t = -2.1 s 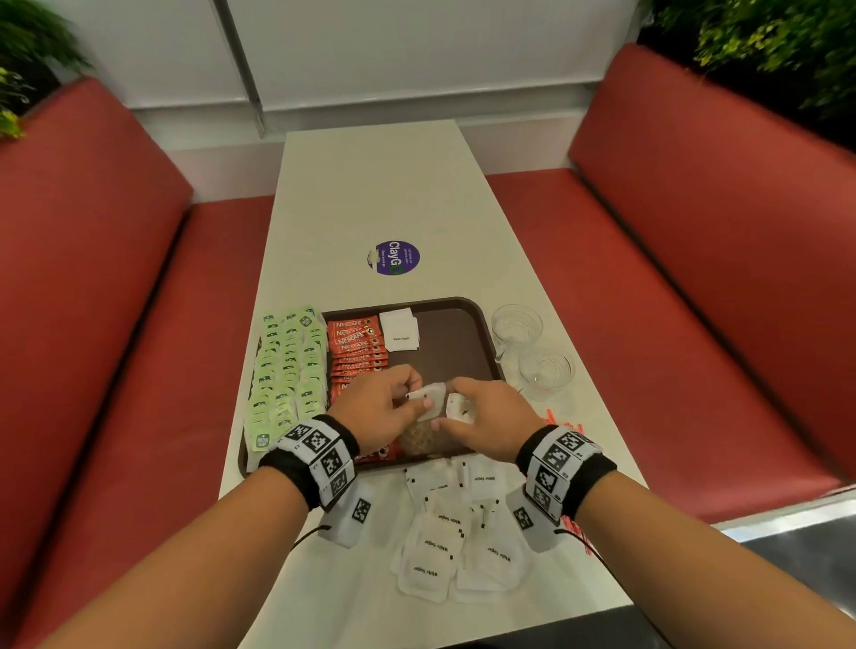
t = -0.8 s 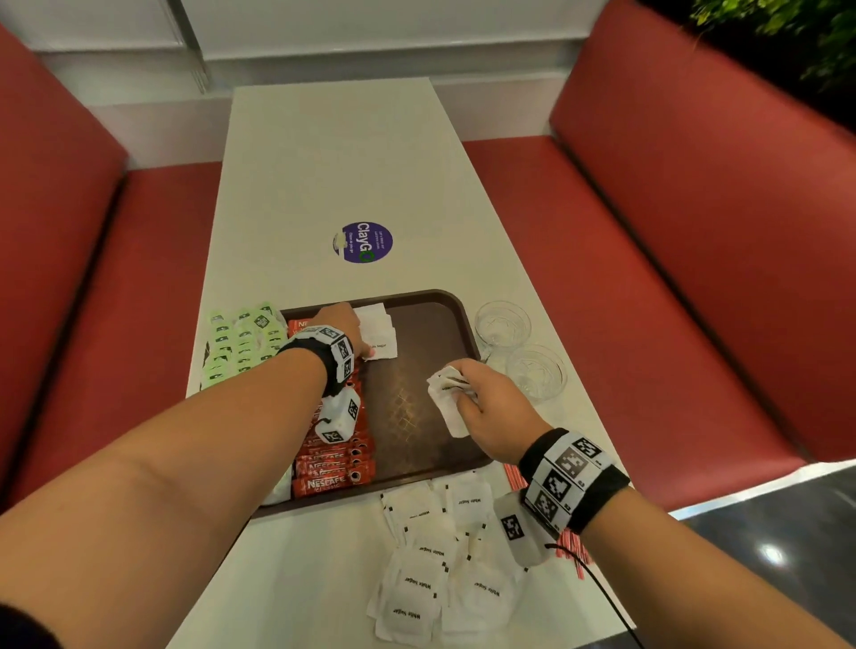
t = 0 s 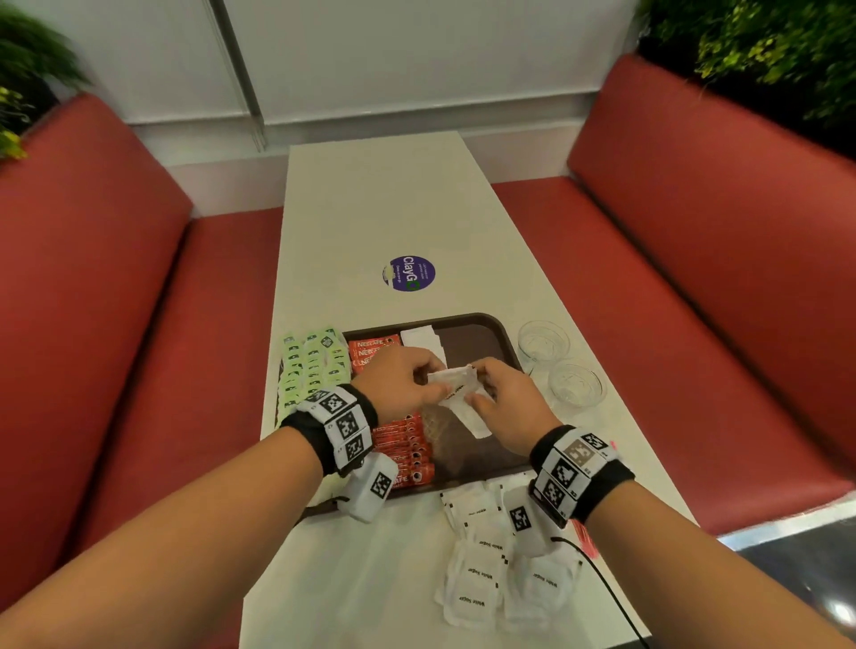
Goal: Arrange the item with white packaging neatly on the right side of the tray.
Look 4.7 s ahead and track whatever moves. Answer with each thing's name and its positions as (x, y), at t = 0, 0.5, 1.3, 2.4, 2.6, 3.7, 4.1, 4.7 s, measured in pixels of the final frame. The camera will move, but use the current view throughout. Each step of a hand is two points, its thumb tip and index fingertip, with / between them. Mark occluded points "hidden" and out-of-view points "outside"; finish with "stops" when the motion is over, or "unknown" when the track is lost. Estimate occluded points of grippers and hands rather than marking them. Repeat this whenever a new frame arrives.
white sugar packet: (451, 379) (494, 384) (510, 376) (431, 365) (432, 366) (444, 346) hidden hidden
white sugar packet: hidden hidden hidden hidden hidden (472, 376) (422, 370) (433, 372)
white sugar packet: (469, 411) (507, 400) (538, 364) (505, 369) (500, 380) (497, 373) (502, 378) (485, 385)
left hand: (448, 386)/(444, 383) (503, 402)/(495, 387) (516, 385)/(505, 383) (423, 365)/(409, 356) (426, 368)/(409, 354) (473, 381)/(472, 377) (419, 369)/(401, 375) (429, 369)/(403, 367)
right hand: (468, 394)/(463, 376) (500, 360)/(510, 388) (524, 361)/(513, 361) (489, 366)/(499, 370) (491, 366)/(499, 378) (478, 385)/(486, 382) (496, 374)/(496, 377) (485, 371)/(488, 369)

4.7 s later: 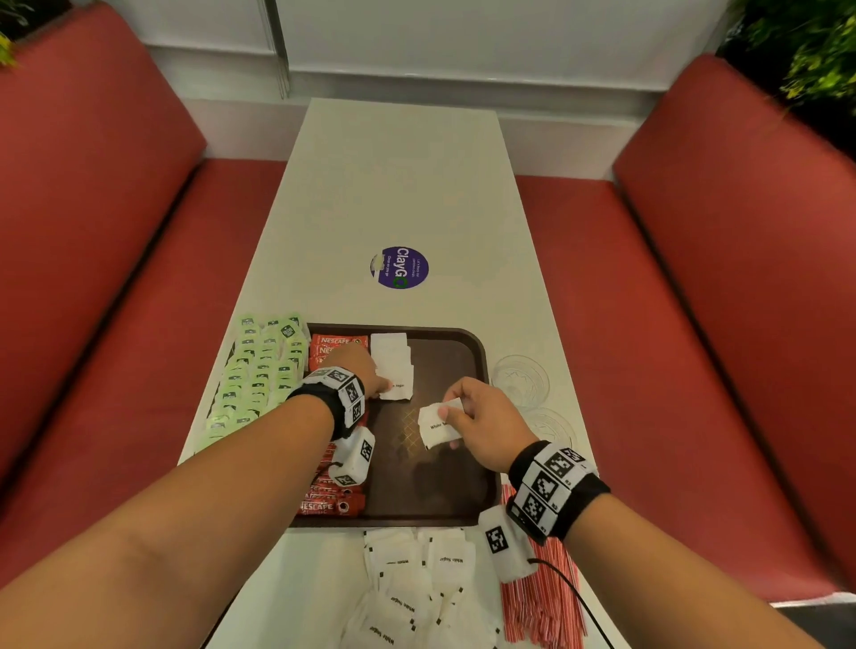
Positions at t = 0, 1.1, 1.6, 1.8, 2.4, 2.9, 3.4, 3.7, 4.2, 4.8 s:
white sugar packet: (439, 423) (393, 399) stops
white sugar packet: hidden hidden hidden hidden hidden hidden (391, 547) (406, 520) (405, 493) (419, 456)
white sugar packet: hidden hidden hidden hidden hidden hidden (444, 529) (437, 519) (439, 497) (446, 461)
left hand: (390, 384)/(364, 375) (387, 390)/(374, 386) (410, 470)/(405, 466) (409, 570)/(408, 550) (408, 607)/(427, 579) (393, 584)/(420, 562) (381, 555)/(387, 544) (396, 519)/(405, 496) (394, 489)/(389, 485) (410, 460)/(413, 451)
right hand: (441, 408)/(444, 408) (443, 521)/(447, 496) (442, 557)/(442, 526) (442, 568)/(439, 528) (446, 571)/(423, 528) (452, 565)/(446, 551) (442, 541)/(442, 523) (421, 531)/(423, 521) (424, 505)/(419, 501) (427, 461)/(428, 464)

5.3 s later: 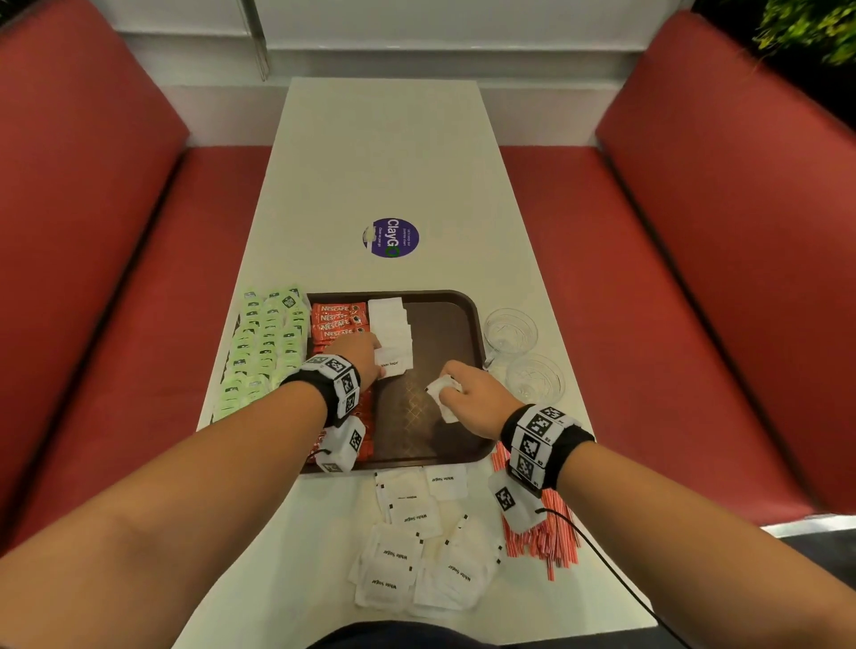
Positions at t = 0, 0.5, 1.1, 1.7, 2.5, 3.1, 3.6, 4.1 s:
white sugar packet: hidden (434, 404) (426, 389) (396, 369) (405, 370) hidden hidden hidden
white sugar packet: hidden hidden hidden hidden hidden (431, 383) (414, 409) (406, 384)
white sugar packet: (444, 396) (449, 384) (446, 382) (450, 378) (445, 380) (442, 388) (439, 395) (450, 390)
left hand: (383, 369)/(376, 349) (395, 356)/(375, 334) (419, 389)/(420, 382) (390, 373)/(385, 364) (418, 350)/(404, 356) (417, 374)/(418, 381) (414, 393)/(408, 393) (389, 379)/(388, 377)
right hand: (442, 388)/(446, 394) (441, 384)/(438, 378) (425, 403)/(433, 378) (442, 385)/(444, 376) (433, 395)/(438, 375) (433, 396)/(413, 378) (423, 402)/(424, 396) (437, 392)/(440, 392)

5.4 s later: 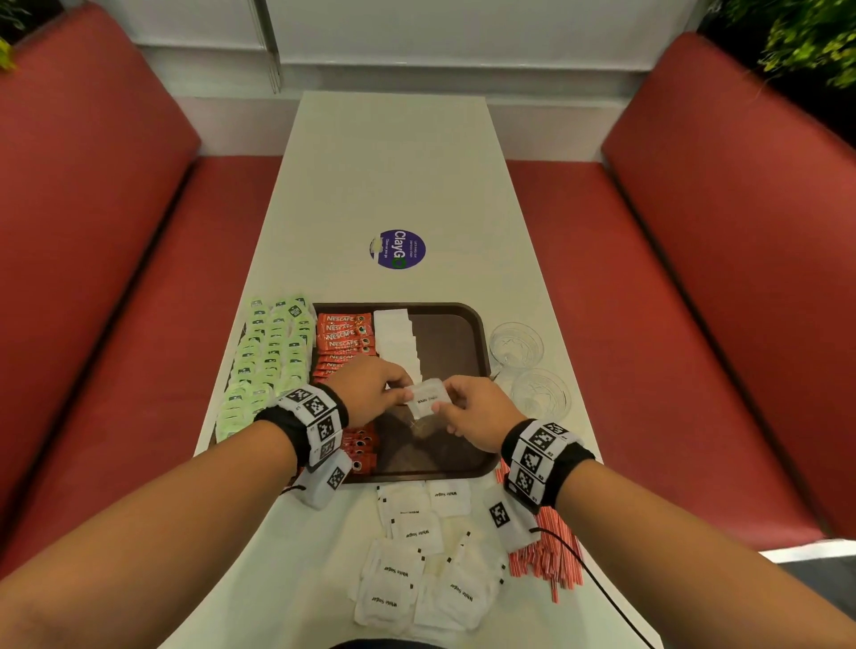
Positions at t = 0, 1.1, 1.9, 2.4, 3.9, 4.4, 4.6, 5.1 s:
white sugar packet: (427, 397) (403, 400) (403, 400) (403, 400) hidden hidden hidden hidden
white sugar packet: hidden hidden hidden (407, 495) (403, 410) (405, 408) hidden hidden
white sugar packet: hidden hidden hidden hidden hidden hidden (435, 410) (420, 431)
white sugar packet: hidden hidden hidden (442, 504) (450, 426) (441, 430) (436, 430) (432, 414)
left hand: (411, 389)/(411, 389) (429, 472)/(410, 466) (409, 532)/(407, 520) (400, 500)/(404, 488) (395, 403)/(385, 387) (405, 388)/(389, 382) (424, 406)/(415, 409) (410, 409)/(408, 412)
right hand: (433, 403)/(432, 396) (454, 510)/(446, 493) (452, 524)/(451, 488) (459, 513)/(456, 508) (451, 419)/(443, 415) (434, 415)/(437, 413) (432, 412)/(432, 403) (423, 421)/(423, 418)

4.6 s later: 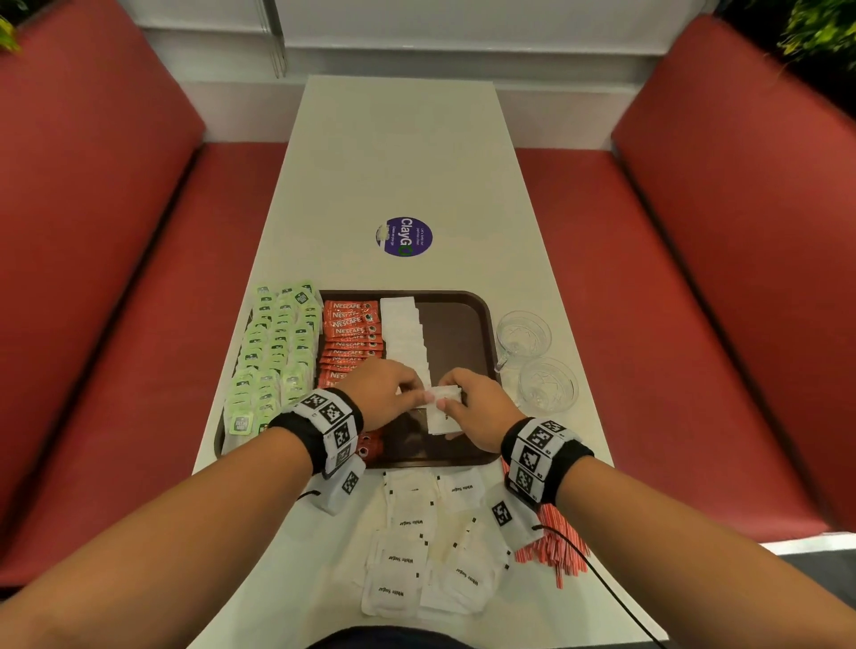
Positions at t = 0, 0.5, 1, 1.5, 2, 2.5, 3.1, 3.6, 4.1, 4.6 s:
white sugar packet: (441, 397) (427, 418) (438, 422) (430, 399) (425, 408) (409, 399) (411, 406) (418, 410) hidden hidden
white sugar packet: (443, 418) (439, 401) (448, 398) (460, 404) (446, 405) (459, 401) (453, 406) (453, 409) (444, 404) (408, 416)
left hand: (431, 393)/(422, 396) (417, 396)/(415, 399) (426, 413)/(420, 411) (407, 405)/(404, 407) (410, 405)/(415, 396) (404, 385)/(406, 382) (416, 379)/(393, 370) (438, 388)/(413, 376) (434, 394)/(432, 394) (398, 400)/(391, 402)
right hand: (439, 399)/(438, 390) (430, 408)/(430, 406) (426, 403)/(460, 402) (442, 414)/(462, 416) (427, 413)/(430, 408) (452, 407)/(458, 402) (455, 406)/(455, 404) (463, 404)/(464, 406) (450, 401)/(454, 402) (461, 462)/(454, 456)

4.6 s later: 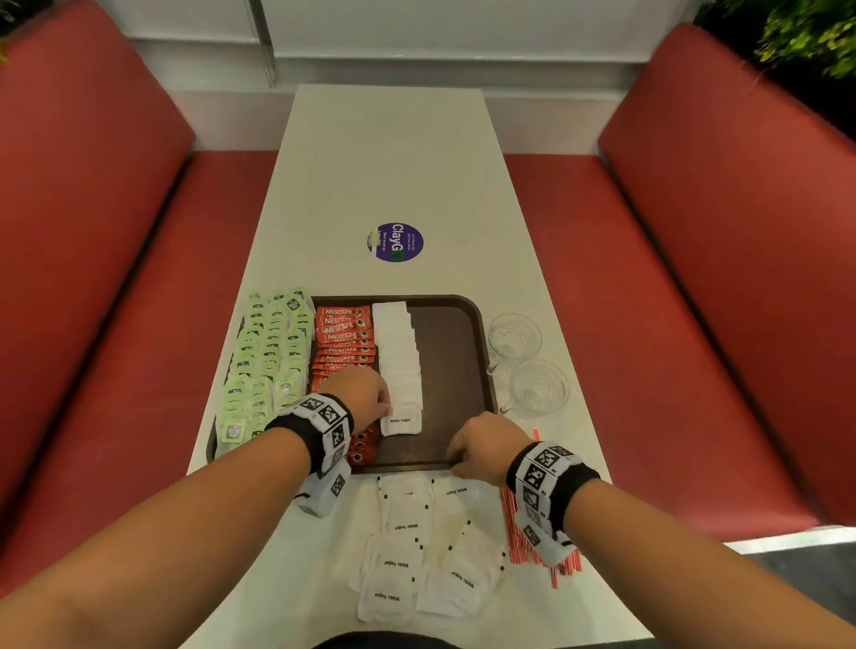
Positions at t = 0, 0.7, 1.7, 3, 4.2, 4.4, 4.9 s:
white sugar packet: hidden hidden (420, 488) (403, 429) hidden hidden (409, 433)
white sugar packet: hidden hidden (455, 487) (453, 431) (431, 430) (429, 426) (420, 415)
left hand: (391, 405)/(385, 407) (415, 481)/(414, 473) (416, 494)/(421, 478) (394, 419)/(384, 411) (427, 440)/(416, 431) (437, 425)/(423, 420) (414, 417)/(413, 411)
right hand: (455, 465)/(448, 459) (458, 493)/(455, 477) (463, 500)/(472, 490) (454, 437)/(455, 435) (439, 426)/(436, 424) (431, 430)/(435, 423) (440, 428)/(438, 423)

